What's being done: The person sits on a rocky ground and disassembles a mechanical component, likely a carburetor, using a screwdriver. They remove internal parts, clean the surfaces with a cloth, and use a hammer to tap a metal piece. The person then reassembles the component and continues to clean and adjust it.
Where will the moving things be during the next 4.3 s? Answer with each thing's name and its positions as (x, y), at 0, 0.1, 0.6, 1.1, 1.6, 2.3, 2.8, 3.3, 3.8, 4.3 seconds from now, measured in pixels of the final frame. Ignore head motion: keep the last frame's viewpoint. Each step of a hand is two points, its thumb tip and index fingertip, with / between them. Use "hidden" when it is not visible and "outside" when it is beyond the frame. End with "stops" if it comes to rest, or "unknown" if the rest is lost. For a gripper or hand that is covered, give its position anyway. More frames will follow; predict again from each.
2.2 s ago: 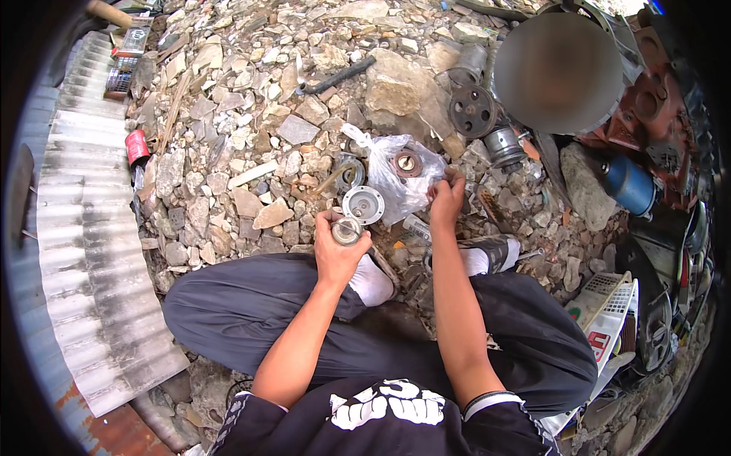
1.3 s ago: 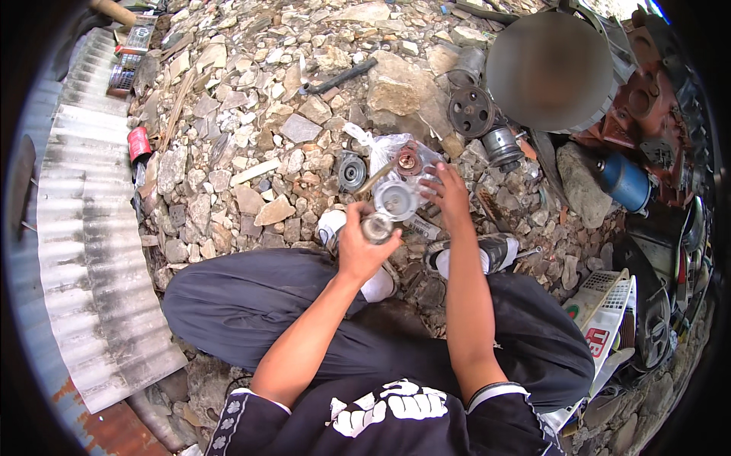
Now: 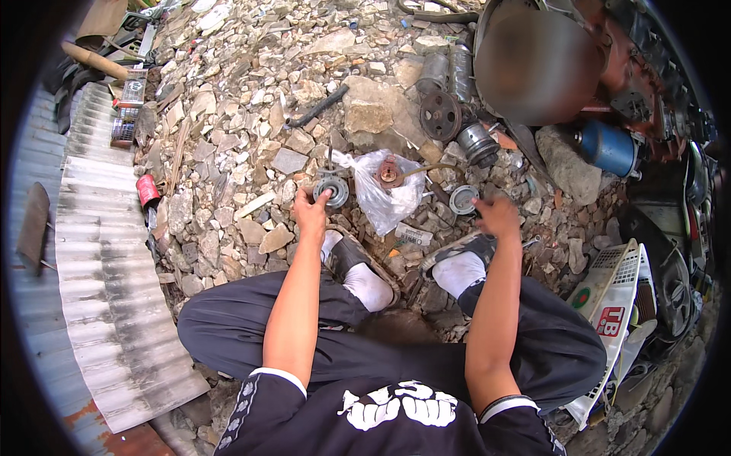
metal pump body with round flange and lever: (331, 190) (334, 184) (405, 227) (390, 241) (407, 234) (400, 235) (397, 230) (397, 226) (386, 220) (396, 224)
wooden wire brush: hidden hidden (498, 202) (505, 209) (538, 199) (459, 235) (424, 232) (428, 228) (439, 222) (444, 217)
left hand: (332, 190)/(322, 188) (328, 183)/(317, 181) (399, 239)/(402, 194) (378, 246)/(389, 194) (382, 205)/(408, 196) (369, 209)/(399, 204) (365, 208)/(394, 202) (365, 205)/(394, 197) (351, 203)/(379, 194) (364, 203)/(388, 196)
right hand: (477, 198)/(482, 204) (484, 185)/(489, 195) (487, 210)/(498, 196) (511, 218)/(523, 210) (528, 220)/(534, 200) (463, 265)/(469, 230) (436, 272)/(434, 240) (442, 263)/(440, 232) (451, 258)/(454, 227) (450, 252)/(456, 221)

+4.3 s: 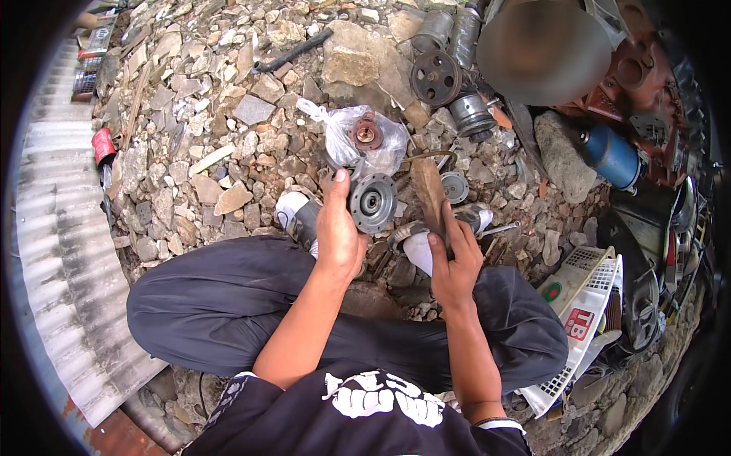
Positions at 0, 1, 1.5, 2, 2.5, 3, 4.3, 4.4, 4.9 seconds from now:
metal pump body with round flange and lever: (371, 202) (372, 208) (367, 209) (358, 201) (370, 214) (383, 227) (378, 218) (377, 218) (383, 214)
wooden wire brush: (432, 202) (491, 179) (498, 185) (505, 199) stops
piece of reddish sandpaper: hidden hidden hidden hidden hidden (389, 240) (378, 244) (375, 244) (388, 243)
left hand: (334, 170)/(363, 164) (346, 180)/(361, 177) (339, 182)/(352, 181) (318, 175)/(344, 167) (322, 182)/(363, 176) (346, 193)/(376, 182) (340, 193)/(361, 184) (338, 195)/(361, 185) (366, 216)/(360, 185)
right hand: (428, 235)/(440, 202) (480, 208)/(499, 189) (495, 205)/(506, 192) (381, 216)/(380, 201) (396, 216)/(396, 206) (398, 258)/(396, 245) (384, 256)/(379, 241) (383, 254)/(377, 240) (396, 251)/(386, 242)

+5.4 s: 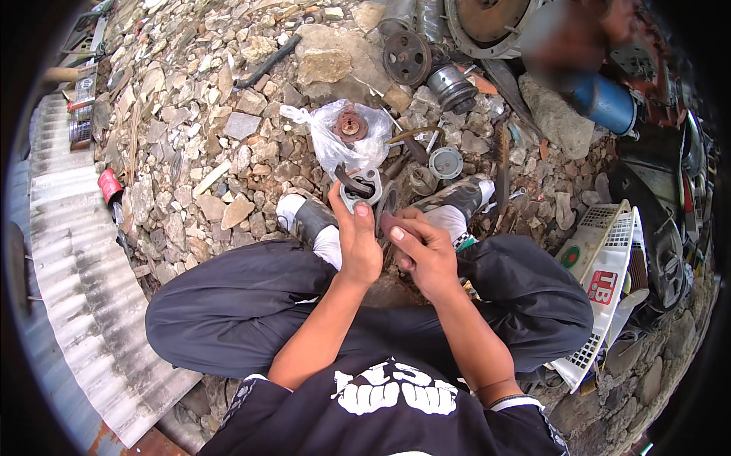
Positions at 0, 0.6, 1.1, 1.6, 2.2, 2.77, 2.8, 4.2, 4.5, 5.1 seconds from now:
metal pump body with round flange and lever: (373, 198) (384, 215) (388, 225) (385, 216) (403, 196) (392, 185) (391, 184) (412, 193) (412, 193) (414, 205)
piece of reddish sandpaper: (388, 222) (389, 207) (406, 194) (401, 195) (432, 185) (398, 200) (401, 199) (459, 198) (459, 199) (478, 195)
left hand: (355, 198)/(345, 175) (360, 187)/(372, 180) (354, 183)/(385, 179) (354, 184)/(383, 176) (394, 194)/(380, 175) (371, 187)/(353, 175) (374, 188)/(355, 175) (388, 193)/(375, 173) (402, 209)/(384, 167) (414, 231)/(400, 176)
right hand: (398, 226)/(385, 222) (394, 233)/(392, 209) (400, 227)/(397, 199) (401, 219)/(398, 194) (440, 192)/(429, 182) (401, 224)/(397, 203) (403, 223)/(400, 201) (438, 203)/(440, 189) (444, 202)/(441, 186) (463, 194)/(458, 177)

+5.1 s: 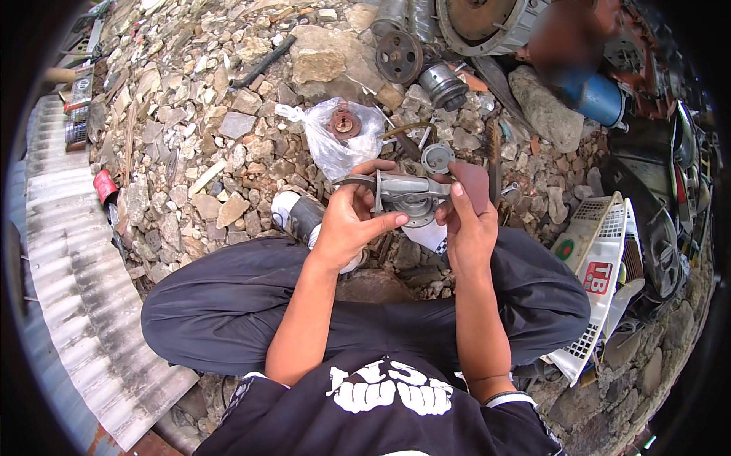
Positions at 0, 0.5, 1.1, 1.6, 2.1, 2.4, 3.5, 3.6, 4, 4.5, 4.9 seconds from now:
piece of reddish sandpaper: (471, 186) (475, 190) (450, 211) (463, 212) (457, 210) (455, 208) (446, 193) stops
left hand: (408, 221)/(394, 168) (405, 218)/(389, 169) (387, 198)/(379, 172) (399, 213)/(370, 154) (394, 218)/(366, 161) (393, 213)/(365, 162) (374, 180)/(350, 172) (373, 181)/(354, 173) (370, 179)/(357, 174) (372, 180)/(362, 178) (372, 181)/(358, 183)
right hand: (456, 185)/(451, 169) (455, 187)/(454, 171) (421, 218)/(444, 182) (424, 218)/(450, 188) (418, 217)/(438, 204) (418, 214)/(435, 203) (419, 198)/(422, 189) (420, 198)/(423, 188) stops

